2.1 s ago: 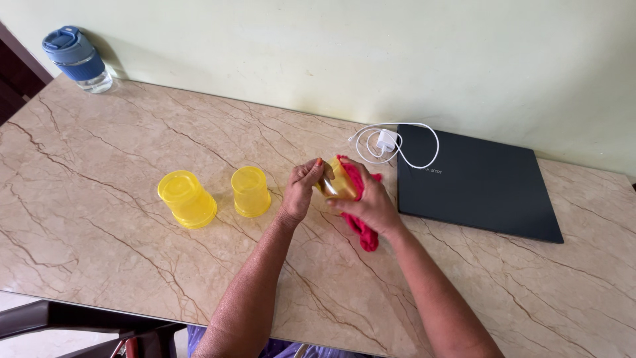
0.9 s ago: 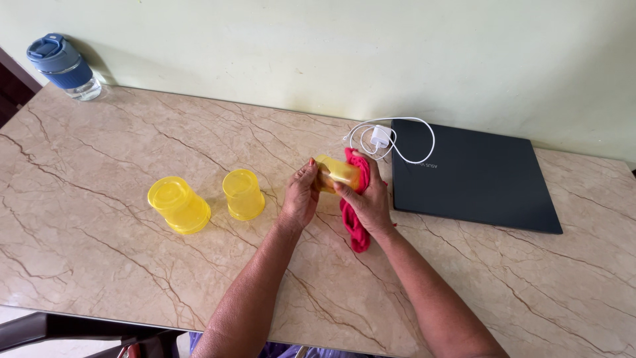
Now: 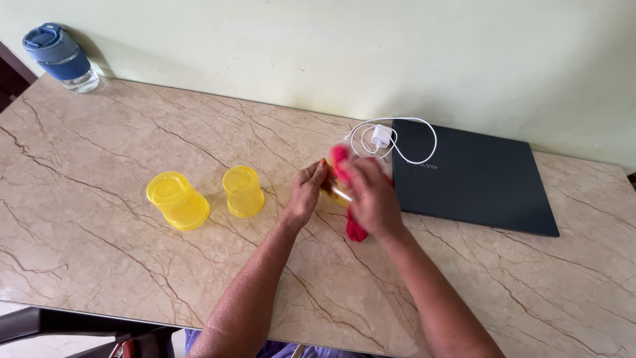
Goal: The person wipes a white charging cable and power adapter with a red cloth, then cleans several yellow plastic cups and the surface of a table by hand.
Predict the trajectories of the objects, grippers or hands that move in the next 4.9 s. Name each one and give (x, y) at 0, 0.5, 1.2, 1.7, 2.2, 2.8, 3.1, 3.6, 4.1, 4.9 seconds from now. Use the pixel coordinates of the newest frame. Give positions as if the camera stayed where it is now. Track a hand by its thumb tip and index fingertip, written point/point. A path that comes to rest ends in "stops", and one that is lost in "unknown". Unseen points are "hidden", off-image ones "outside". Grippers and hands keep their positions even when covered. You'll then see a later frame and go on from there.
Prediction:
yellow plastic cup: (336, 185) (338, 189) (330, 196) (338, 184) (338, 185) (327, 183) (324, 195) (334, 189) (327, 183) (328, 186)
red cloth: (353, 211) (357, 221) (354, 228) (345, 229) (342, 239) (366, 211) (349, 231) (351, 229) (370, 209) (345, 243)
left hand: (322, 161)/(333, 176) (320, 163)/(328, 182) (320, 165)/(328, 166) (330, 169)/(333, 161) (331, 169)/(336, 167) (308, 152)/(321, 165) (321, 158)/(329, 166) (323, 165)/(331, 167) (307, 157)/(319, 162) (322, 165)/(324, 166)
right hand: (340, 183)/(346, 163) (348, 182)/(339, 172) (352, 174)/(341, 174) (345, 180)/(335, 176) (329, 212)/(324, 193) (367, 171)/(363, 160) (344, 195)/(338, 178) (352, 184)/(355, 174) (373, 170)/(374, 157) (335, 217)/(324, 200)

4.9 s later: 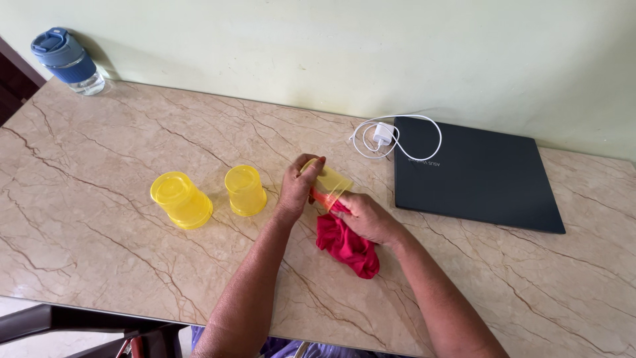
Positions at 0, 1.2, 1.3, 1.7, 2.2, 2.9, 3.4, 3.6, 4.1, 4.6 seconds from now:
yellow plastic cup: (327, 184) (333, 200) (332, 204) (327, 177) (325, 167) (335, 180) (316, 142) (327, 123) (347, 109) (344, 113)
red cloth: (345, 241) (359, 232) (359, 235) (358, 212) (339, 228) (335, 239) (336, 228) (339, 228) (345, 226) (343, 224)
left hand: (321, 163)/(323, 164) (338, 185)/(333, 158) (338, 191)/(336, 161) (312, 161)/(318, 150) (294, 155)/(317, 152) (330, 168)/(332, 159) (332, 149)/(298, 123) (340, 130)/(316, 99) (354, 127)/(333, 96) (297, 175)/(283, 142)
right hand: (335, 215)/(323, 198) (336, 194)/(333, 170) (337, 202)/(335, 172) (361, 172)/(357, 155) (331, 203)/(330, 176) (324, 218)/(319, 181) (340, 208)/(334, 193) (342, 207)/(337, 191) (346, 204)/(342, 188) (347, 204)/(341, 189)

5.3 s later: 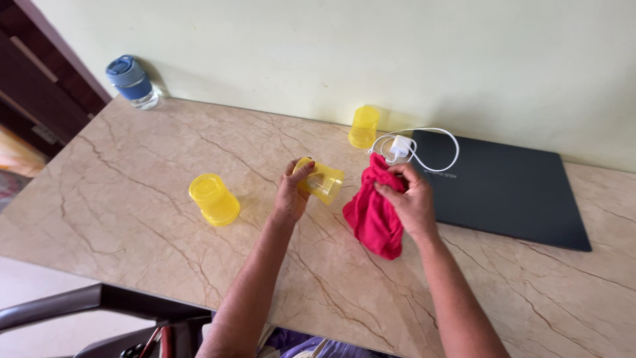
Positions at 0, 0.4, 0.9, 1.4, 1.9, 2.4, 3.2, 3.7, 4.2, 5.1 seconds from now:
yellow plastic cup: (320, 180) (325, 184) (326, 187) (324, 186) (322, 184) (324, 184) (327, 184) (326, 184) (317, 178) (327, 198)
red cloth: (376, 211) (336, 228) (337, 234) (331, 233) (331, 232) (333, 233) (335, 239) (333, 239) (334, 236) (356, 215)
left hand: (309, 166)/(309, 160) (316, 168)/(325, 165) (317, 170)/(323, 164) (313, 170)/(317, 163) (314, 172)/(316, 162) (315, 172)/(317, 161) (316, 173)/(321, 164) (314, 171)/(321, 163) (307, 167)/(308, 157) (318, 171)/(339, 174)
right hand: (374, 188)/(379, 177) (326, 201)/(321, 183) (325, 204)/(320, 190) (321, 202)/(315, 184) (321, 197)/(315, 178) (326, 201)/(318, 188) (320, 218)/(319, 183) (323, 217)/(319, 183) (317, 211)/(318, 179) (337, 185)/(333, 170)

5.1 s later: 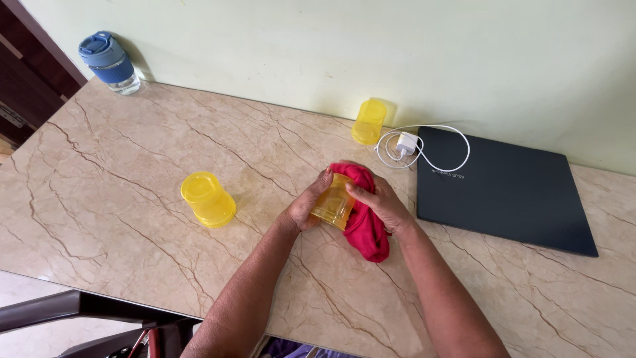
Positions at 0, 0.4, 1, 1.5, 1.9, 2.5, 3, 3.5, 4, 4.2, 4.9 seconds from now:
yellow plastic cup: (334, 201) (348, 183) (343, 192) (339, 200) (325, 198) (334, 196) (340, 184) (334, 174) (330, 189) (338, 191) (330, 190)
red cloth: (366, 221) (367, 217) (375, 208) (368, 240) (375, 229) (369, 245) (363, 229) (359, 214) (362, 222) (362, 233) (356, 239)
left hand: (324, 171)/(345, 174) (301, 156)/(321, 168) (322, 169)/(336, 183) (313, 172)/(335, 180) (312, 167)/(334, 184) (321, 171)/(332, 195) (317, 167)/(332, 184) (339, 184)/(337, 180) (319, 169)/(330, 188) (325, 176)/(334, 190) (324, 171)/(334, 183)
right hand: (347, 188)/(340, 170) (357, 172)/(359, 161) (361, 167)/(378, 144) (332, 214)/(329, 182) (323, 223)/(331, 167) (321, 224)/(332, 172) (328, 203)/(350, 155) (362, 172)/(367, 157) (325, 215)/(332, 164) (328, 215)/(336, 170) (326, 216)/(337, 168)

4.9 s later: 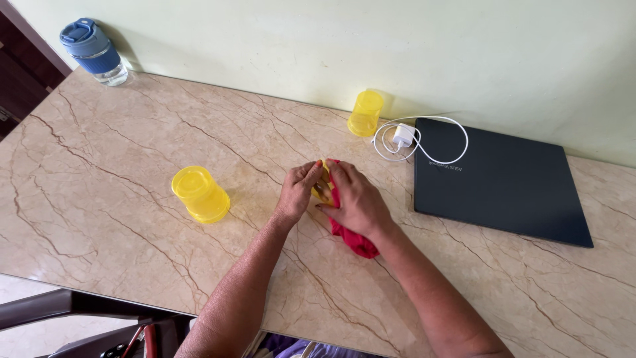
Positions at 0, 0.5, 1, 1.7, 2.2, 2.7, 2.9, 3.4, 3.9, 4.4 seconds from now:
yellow plastic cup: (325, 185) (333, 175) (320, 193) (318, 173) (332, 179) (332, 189) (329, 189) (329, 185) (329, 183) (319, 182)
red cloth: (352, 234) (351, 221) (349, 230) (342, 224) (358, 211) (336, 242) (333, 242) (328, 237) (325, 232) (321, 226)
left hand: (319, 165)/(329, 177) (344, 188)/(338, 181) (315, 163)/(325, 177) (329, 173)/(321, 156) (350, 204)/(332, 161) (331, 175)/(328, 173) (320, 165)/(328, 170) (315, 163)/(325, 170) (313, 164)/(322, 172) (301, 158)/(312, 167)
right hand: (321, 211)/(332, 162) (358, 166)/(346, 170) (321, 209)/(325, 161) (337, 177)/(346, 171) (340, 174)/(345, 173) (331, 227)/(316, 193) (320, 220)/(313, 197) (318, 216)/(310, 191) (320, 216)/(310, 199) (324, 217)/(308, 185)

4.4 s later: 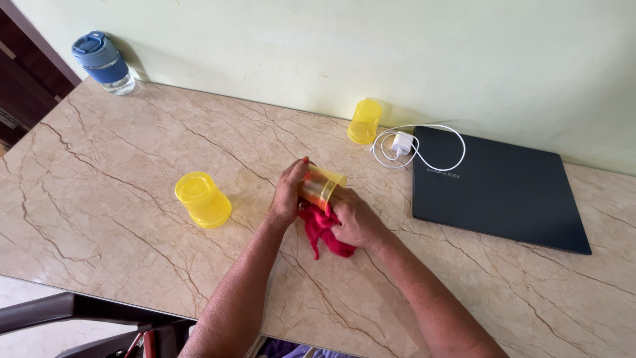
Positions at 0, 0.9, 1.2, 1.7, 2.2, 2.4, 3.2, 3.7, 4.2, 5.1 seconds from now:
yellow plastic cup: (321, 186) (327, 194) (328, 189) (329, 180) (339, 173) (341, 175) (320, 135) (338, 116) (340, 112) (335, 117)
red cloth: (323, 230) (324, 233) (343, 226) (350, 191) (342, 218) (342, 223) (346, 214) stops
left hand: (303, 162)/(314, 171) (317, 169)/(322, 180) (320, 171)/(331, 174) (317, 170)/(328, 170) (335, 187)/(331, 177) (346, 197)/(335, 167) (317, 154)/(308, 121) (335, 124)/(330, 89) (344, 131)/(325, 92) (394, 329)/(399, 302)
right hand: (326, 220)/(310, 189) (324, 211)/(309, 198) (333, 209)/(331, 194) (334, 187)/(334, 164) (370, 167)/(343, 165) (364, 171)/(341, 173) (343, 180)/(350, 185) (343, 183)/(350, 187) (343, 183)/(348, 186) (348, 180)/(351, 186)

